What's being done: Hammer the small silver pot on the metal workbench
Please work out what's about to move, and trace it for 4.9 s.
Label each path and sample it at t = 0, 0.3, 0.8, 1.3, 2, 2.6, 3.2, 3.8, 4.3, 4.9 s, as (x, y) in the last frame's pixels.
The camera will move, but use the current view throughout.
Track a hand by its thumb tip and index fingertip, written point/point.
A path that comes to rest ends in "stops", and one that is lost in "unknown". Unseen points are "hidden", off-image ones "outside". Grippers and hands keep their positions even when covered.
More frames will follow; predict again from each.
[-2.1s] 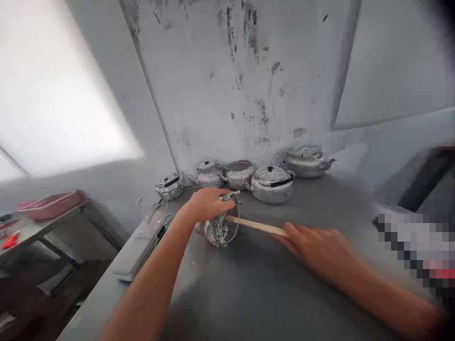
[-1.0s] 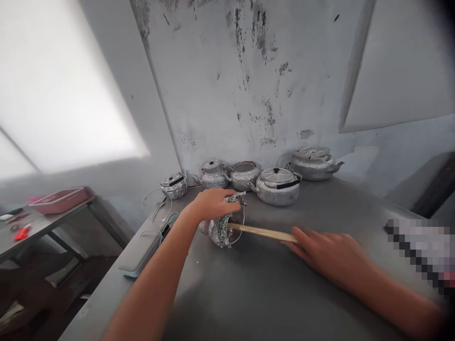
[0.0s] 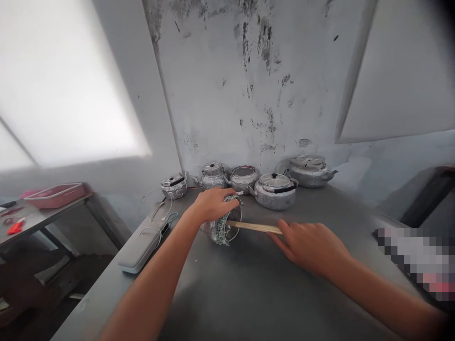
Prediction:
right hand: (274, 234)/(287, 237) (274, 237)/(292, 245) (271, 239)/(292, 246) (272, 239)/(291, 246) (270, 238)/(292, 247) (271, 237)/(291, 245) (271, 238)/(291, 246) (272, 236)/(293, 245) stops

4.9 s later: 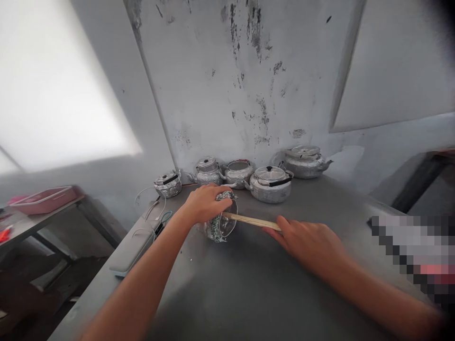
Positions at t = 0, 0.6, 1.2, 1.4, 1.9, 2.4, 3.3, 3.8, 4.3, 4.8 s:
left hand: (228, 199)/(233, 191) (229, 198)/(226, 203) (231, 198)/(224, 204) (231, 198)/(225, 203) stops

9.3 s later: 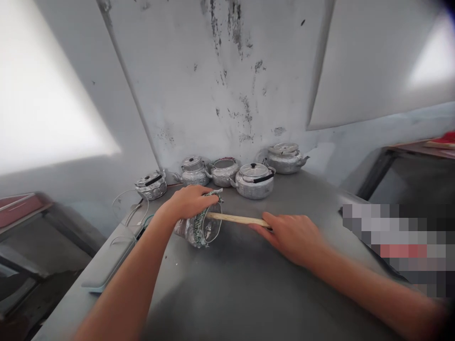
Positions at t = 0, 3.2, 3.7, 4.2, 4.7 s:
small dented silver pot: (198, 227) (205, 212) (194, 211) (198, 209) (205, 207)
wooden-handled hammer: (248, 221) (262, 246) (250, 239) (225, 224) (228, 230)
left hand: (215, 198)/(215, 200) (211, 206)/(202, 183) (209, 205)/(200, 180) (218, 204)/(205, 181) (227, 207)/(214, 184)
right hand: (254, 225)/(272, 231) (282, 253)/(280, 250) (271, 259)/(266, 252) (233, 235)/(238, 242) (230, 241)/(236, 249)

